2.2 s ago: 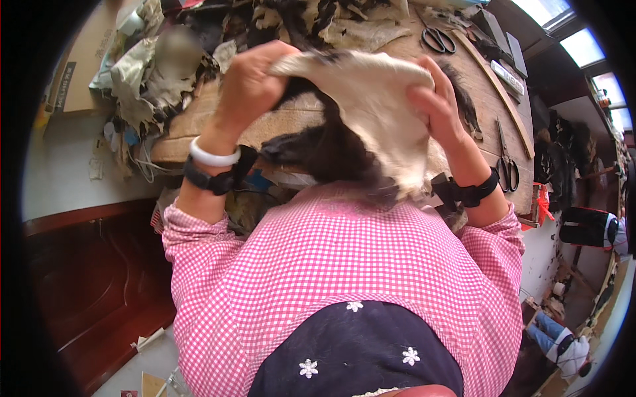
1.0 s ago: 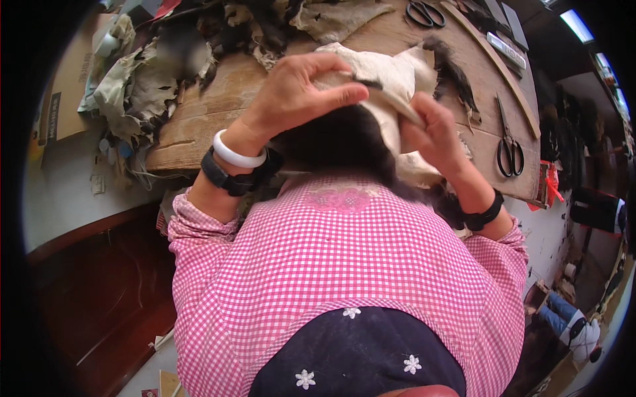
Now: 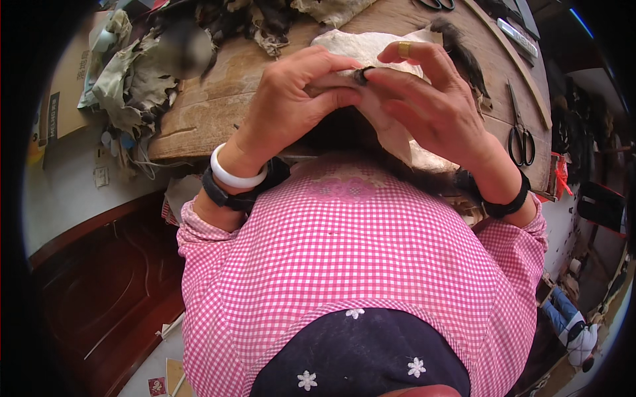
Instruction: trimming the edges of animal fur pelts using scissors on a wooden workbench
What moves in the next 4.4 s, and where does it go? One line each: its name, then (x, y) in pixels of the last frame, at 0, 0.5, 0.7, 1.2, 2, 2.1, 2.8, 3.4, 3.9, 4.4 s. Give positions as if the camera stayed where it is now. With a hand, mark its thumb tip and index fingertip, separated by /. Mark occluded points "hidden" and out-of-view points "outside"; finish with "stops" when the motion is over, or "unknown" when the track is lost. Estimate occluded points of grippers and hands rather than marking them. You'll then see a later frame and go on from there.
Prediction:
dark fur pelt with cream underside: (378, 104) (379, 98) (382, 98) (377, 98) (376, 96) (378, 96) (381, 92) (408, 99) (401, 99) (396, 98)
left hand: (355, 97)/(360, 69) (353, 96)/(364, 72) (352, 94)/(366, 70) (351, 94)/(366, 73) (357, 89)/(367, 71) (356, 88)/(367, 71) (361, 86)/(372, 70) (350, 79)/(355, 70) (355, 73)/(361, 62) (363, 76)/(369, 64)
right hand: (393, 106)/(380, 81) (415, 95)/(416, 79) (407, 97)/(402, 81) (408, 91)/(401, 72) (402, 86)/(398, 70) (409, 84)/(406, 67) (393, 80)/(397, 66) (440, 75)/(443, 63) (517, 142)/(526, 144) (491, 127)/(515, 109)

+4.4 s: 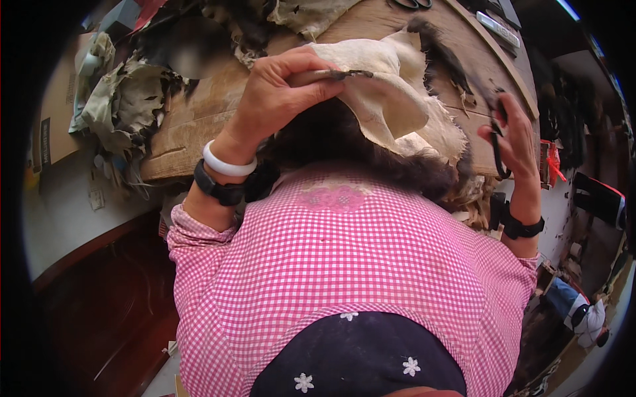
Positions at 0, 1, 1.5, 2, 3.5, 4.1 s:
dark fur pelt with cream underside: (373, 107) (364, 111) (364, 109) (363, 103) (370, 105) (315, 90)
long black-handled scissors: (495, 124) (432, 93) (422, 86) (426, 83) (506, 123) (507, 126)
left hand: (338, 89)/(343, 76) (340, 92)/(342, 81) (343, 90)/(342, 81) (343, 84)/(342, 71) (322, 98)/(326, 77) (160, 62)/(149, 52)
right hand: (475, 125)/(498, 103) (445, 134)/(476, 95) (433, 124)/(459, 80) (437, 117)/(465, 83) (504, 127)/(517, 131) (428, 123)/(428, 100)

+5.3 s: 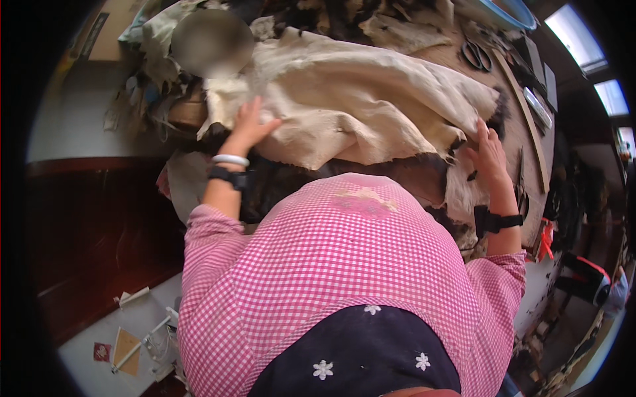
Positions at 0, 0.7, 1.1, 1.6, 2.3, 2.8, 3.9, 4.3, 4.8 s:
dark fur pelt with cream underside: (358, 104) (340, 106) (353, 106) (338, 115) (346, 117) (366, 99) (368, 102) (385, 86) (373, 85)
left hand: (270, 118)/(253, 96) (251, 100)/(239, 94) (247, 106)/(228, 95) (189, 72)/(185, 63) (202, 80)/(195, 79) (272, 61)/(256, 35) (292, 118)/(296, 112) (311, 95)/(302, 96) (297, 103)/(293, 99)
right hand: (472, 150)/(481, 120) (468, 150)/(473, 126) (466, 151)/(471, 127) (443, 178)/(446, 173) (465, 136)/(477, 128) (483, 148)/(495, 127) (437, 176)/(438, 165) (451, 151)/(449, 163) (456, 151)/(449, 152)

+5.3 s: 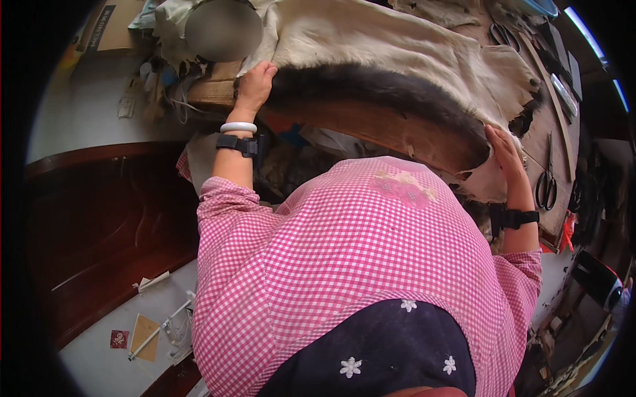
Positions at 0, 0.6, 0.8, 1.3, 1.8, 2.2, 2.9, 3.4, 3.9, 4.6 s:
dark fur pelt with cream underside: (383, 58) (400, 66) (403, 67) (409, 66) (410, 67) (428, 66) (451, 13) (416, 50) (417, 68) (420, 85)
left hand: (275, 66)/(273, 67) (266, 89)/(268, 88) (266, 88)/(268, 87) (267, 84)/(269, 84) (295, 41)/(291, 26) (310, 22)/outside outside (265, 47)/(256, 31) (397, 95)/(416, 88) (378, 142)/(381, 132)
right hand: (487, 127)/(477, 134) (486, 130)/(478, 138) (484, 132)/(478, 142) (465, 166)/(475, 150) (516, 96)/(527, 98) (546, 143)/(544, 123) unknown

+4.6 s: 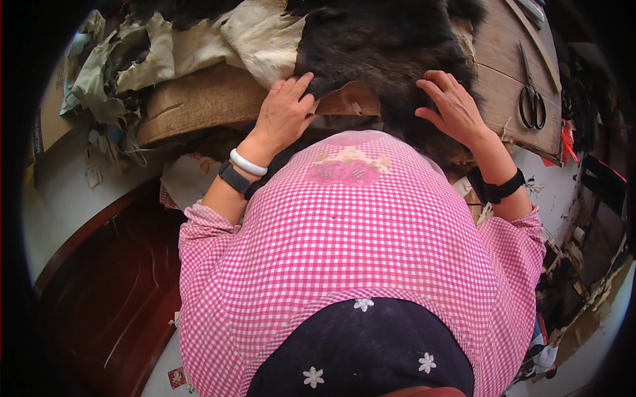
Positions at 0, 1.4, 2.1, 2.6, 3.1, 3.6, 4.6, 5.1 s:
dark fur pelt with cream underside: (333, 35) (325, 42) (353, 60) (312, 53) (312, 56) (301, 59) (272, 57) (280, 51)
left hand: (312, 112)/(311, 101) (264, 106)/(259, 96) (269, 65)/(275, 42) (212, 138)/(206, 135) (244, 141)/(244, 135) (193, 109)/(194, 101) (186, 146)/(183, 144) (197, 91)/(184, 88)
right hand: (418, 109)/(421, 82) (484, 72)/(490, 70) (465, 70)/(469, 39) (467, 70)/(472, 41) (472, 71)/(474, 41) (472, 70)/(473, 39) (471, 69)/(472, 39) (472, 67)/(472, 47)

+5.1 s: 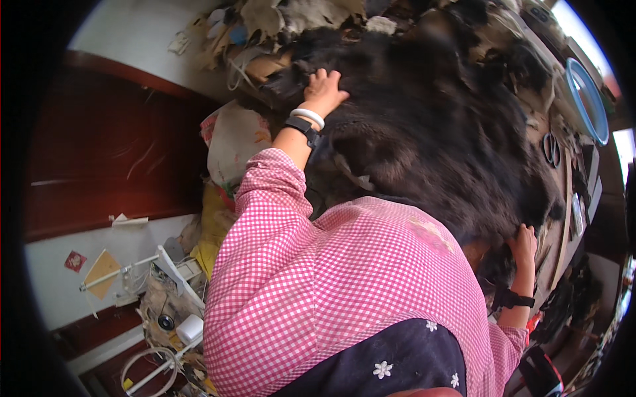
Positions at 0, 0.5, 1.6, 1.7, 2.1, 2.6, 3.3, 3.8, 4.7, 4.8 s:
dark fur pelt with cream underside: (422, 134) (435, 145) (443, 154) (442, 156) (449, 161) (445, 159) (431, 171) (434, 172) (442, 172) (443, 173)
left hand: (341, 90)/(334, 77) (329, 86)/(323, 77) (353, 101)/(351, 85) (354, 101)/(354, 86) (429, 63)/(419, 63) (359, 71)/(369, 65) (385, 131)/(365, 120) (374, 112)/(375, 110) (389, 117)/(400, 117) (389, 117)/(401, 117)

